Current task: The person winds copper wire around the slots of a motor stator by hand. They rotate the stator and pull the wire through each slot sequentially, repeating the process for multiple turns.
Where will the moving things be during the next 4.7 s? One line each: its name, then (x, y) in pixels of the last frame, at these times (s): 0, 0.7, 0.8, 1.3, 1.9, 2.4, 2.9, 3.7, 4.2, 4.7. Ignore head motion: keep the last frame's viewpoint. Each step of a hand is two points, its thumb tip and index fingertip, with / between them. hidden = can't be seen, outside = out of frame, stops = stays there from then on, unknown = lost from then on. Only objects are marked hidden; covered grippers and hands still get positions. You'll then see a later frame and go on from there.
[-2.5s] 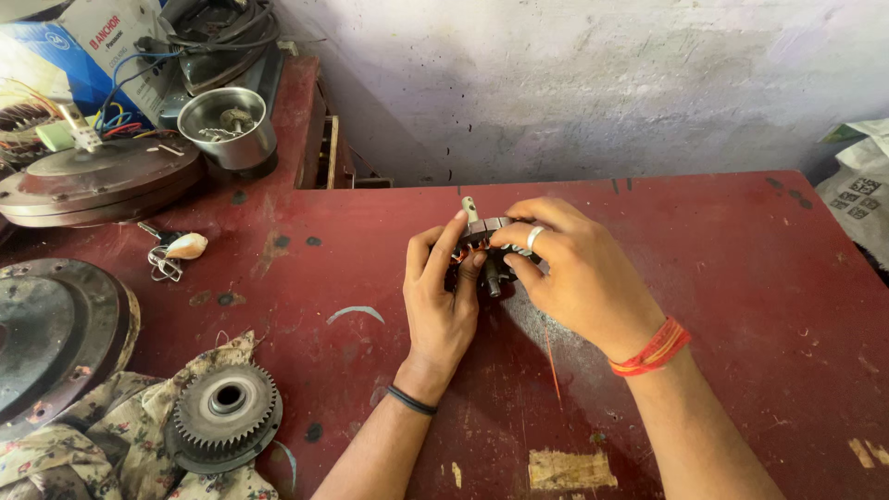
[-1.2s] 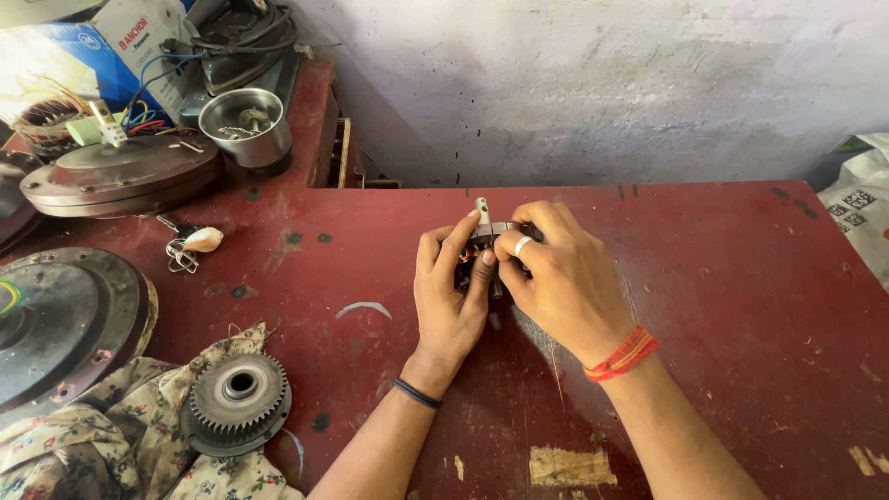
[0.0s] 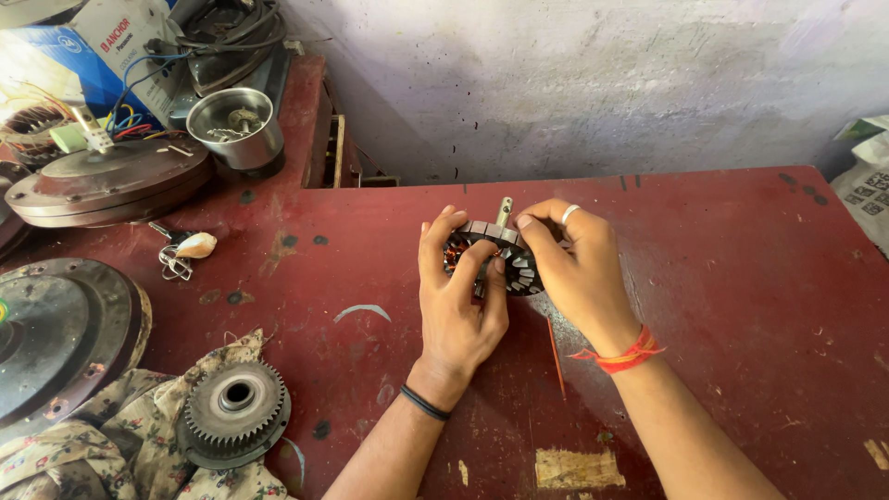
motor stator with shaft: (495, 258) (491, 256) (492, 258) (493, 260) (489, 255) (487, 260) (477, 250) (460, 250) (453, 252) (444, 255)
copper wire: (557, 358) (544, 361) (549, 361) (554, 365) (568, 368) (559, 352) (576, 352) (470, 289) (405, 414) (497, 401)
left hand: (495, 261)/(492, 245) (491, 264)/(479, 247) (491, 263)/(483, 248) (474, 259)/(480, 244) (490, 260)/(477, 253) (489, 273)/(501, 231) (488, 256)/(471, 234) (448, 232)/(442, 217) (435, 231)/(438, 222) (430, 232)/(431, 226)
right hand: (529, 222)/(521, 225) (513, 219)/(508, 221) (514, 218)/(509, 222) (514, 219)/(513, 222) (526, 209)/(526, 220) (520, 215)/(523, 212) (526, 251)/(525, 252) (486, 310)/(480, 312) outside (436, 318)/(465, 303)

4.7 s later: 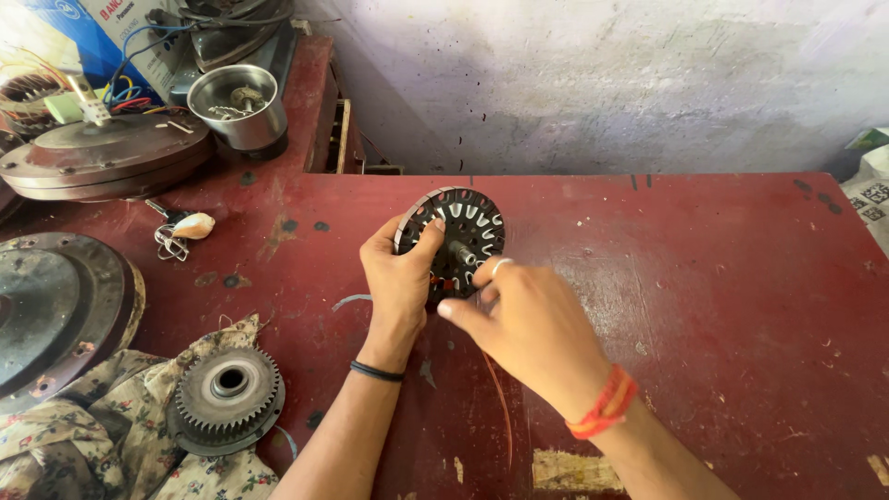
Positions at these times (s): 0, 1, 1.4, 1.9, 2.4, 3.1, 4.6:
motor stator with shaft: (450, 246) (482, 257) (494, 259) (488, 251) (502, 262) (501, 262) (482, 256)
copper wire: (500, 396) (402, 411) (459, 449) (519, 488) (574, 335) (573, 329) (550, 391)
left hand: (437, 221)/(437, 215) (479, 230)/(463, 203) (474, 232)/(489, 205) (498, 244)/(479, 202) (503, 247)/(507, 219) (493, 245)/(502, 225) (470, 231)/(472, 215)
right hand: (440, 309)/(470, 295) outside (489, 266)/(519, 284) (513, 308)/(502, 302) (530, 212)/(533, 208) (544, 245)/(541, 236) (524, 282)/(523, 284)

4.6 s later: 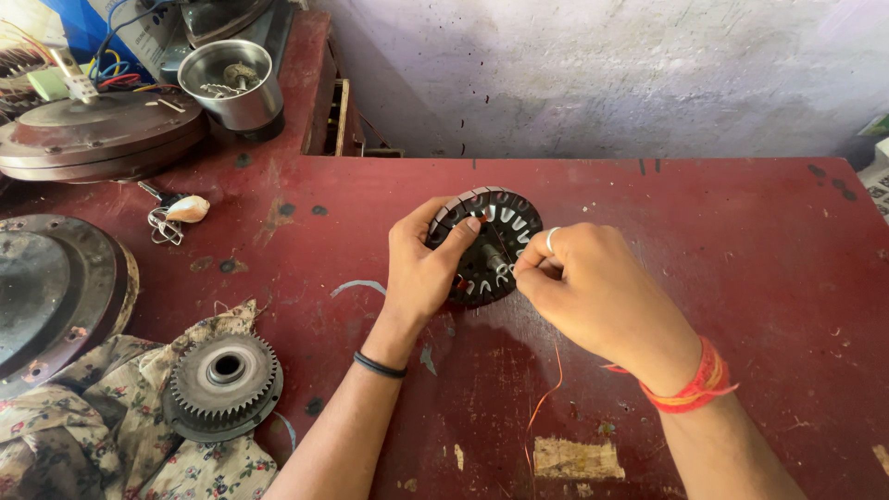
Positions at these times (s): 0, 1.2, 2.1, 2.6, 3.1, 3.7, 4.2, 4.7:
motor stator with shaft: (485, 246) (483, 252) (501, 251) (499, 250) (500, 249) (508, 246) (517, 252) (521, 255)
copper wire: (553, 385) hidden (503, 247) (488, 327) (491, 323) (501, 282) (586, 337) (584, 338)
left hand: (474, 220)/(475, 204) (492, 233)/(486, 198) (500, 236)/(501, 224) (507, 232)/(498, 197) (504, 232)/(500, 213) (519, 235)/(505, 222) (536, 253)/(518, 208) (542, 264)/(540, 216)
right hand: (528, 273)/(528, 276) (514, 256)/(504, 253) (523, 228)/(518, 222) (524, 225)/(518, 218) (512, 252)/(530, 255) (495, 359)/(503, 358) (557, 192)/(558, 207) (552, 197)/(555, 210)

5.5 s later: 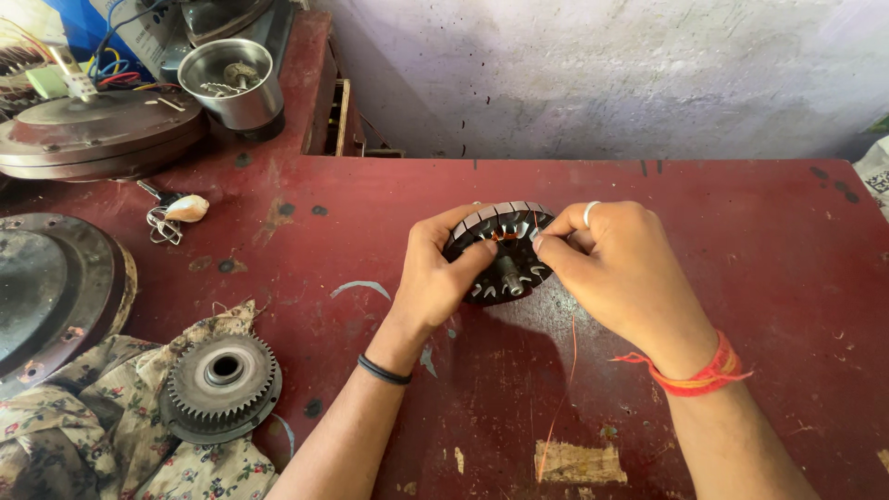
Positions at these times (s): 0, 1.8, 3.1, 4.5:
copper wire: (574, 358) hidden (466, 328) (493, 365)
left hand: (491, 245)/(504, 216) (484, 220)/(475, 192) (513, 239)/(508, 221) (489, 230)/(495, 185)
right hand: (546, 242)/(547, 246) outside outside/(424, 498) (535, 235)/(524, 231)

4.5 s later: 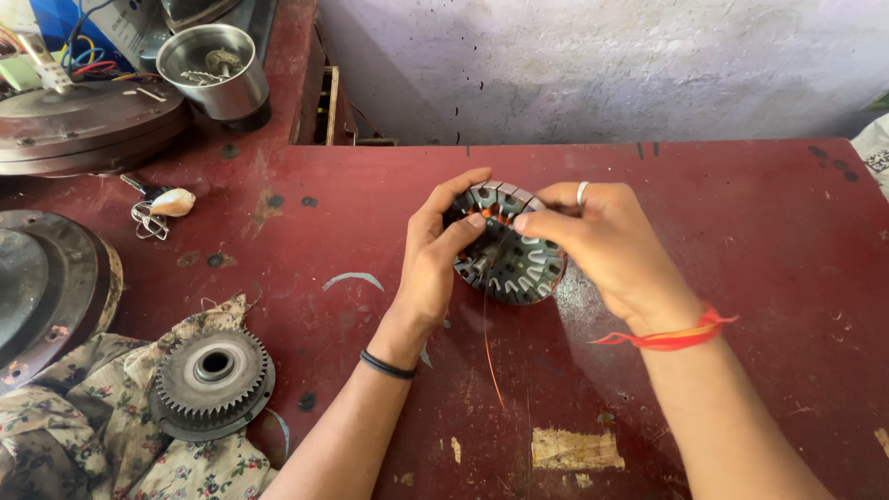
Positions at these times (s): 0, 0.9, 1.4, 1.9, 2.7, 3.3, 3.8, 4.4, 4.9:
motor stator with shaft: (506, 243) (464, 273) (473, 279) (480, 281) (490, 278) (513, 266) (519, 246) stops
copper wire: (489, 354) (406, 417) (409, 409) (411, 415) (439, 396) (517, 385) (539, 366) (513, 364) (529, 342)
left hand: (482, 218)/(488, 172) (429, 264)/(459, 202) (439, 272)/(473, 210) (450, 274)/(485, 214) (479, 271)/(493, 211) (520, 261)/(509, 207) (524, 232)/(504, 185) (519, 217)/(512, 174) (500, 239)/(520, 234)
right hand: (530, 222)/(519, 218) (490, 243)/(484, 237) (498, 252)/(488, 261) (508, 255)/(505, 275) (521, 246)/(508, 258) (540, 238)/(525, 230) (564, 224)/(543, 190) (542, 244)/(533, 229) (548, 180)/(544, 172)

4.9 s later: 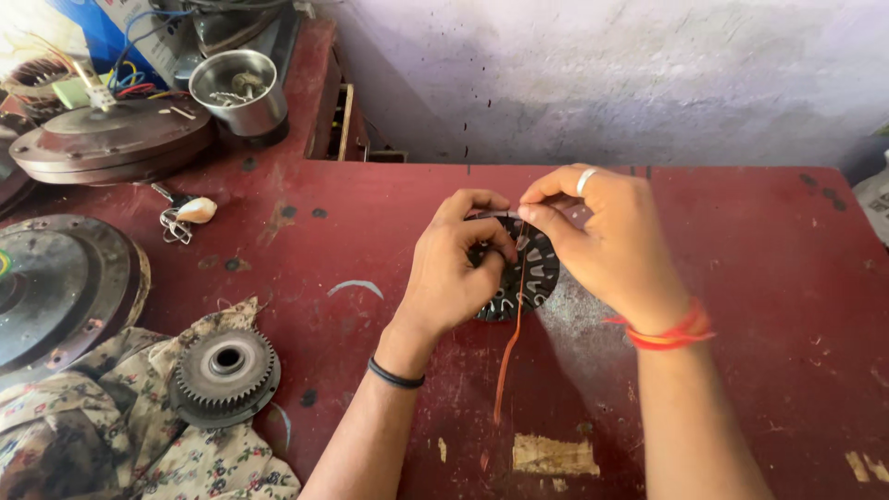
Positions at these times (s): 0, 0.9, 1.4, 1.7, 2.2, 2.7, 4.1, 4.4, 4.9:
motor stator with shaft: (510, 265) (508, 265) (509, 265) (510, 266) (503, 261) (501, 264) (507, 263) (492, 265) (486, 261)
copper wire: (508, 354) (506, 335) (526, 233) (517, 222) (491, 358) (495, 240) (500, 237) (513, 319) (521, 370)
left hand: (488, 257)/(506, 253) (506, 225)/(506, 207) (500, 225)/(506, 207) (499, 225)/(495, 208) (531, 293)/(500, 292) (507, 296)/(505, 302) (499, 227)/(497, 179) (491, 232)/(483, 211) (496, 236)/(490, 207)
right hand: (530, 207)/(527, 199) (524, 204)/(521, 200) (529, 213)/(523, 206) (529, 217)/(521, 210) (537, 225)/(513, 222) (532, 212)/(516, 230) (510, 241)/(513, 212) (525, 227)/(534, 209) (503, 285)/(505, 283)

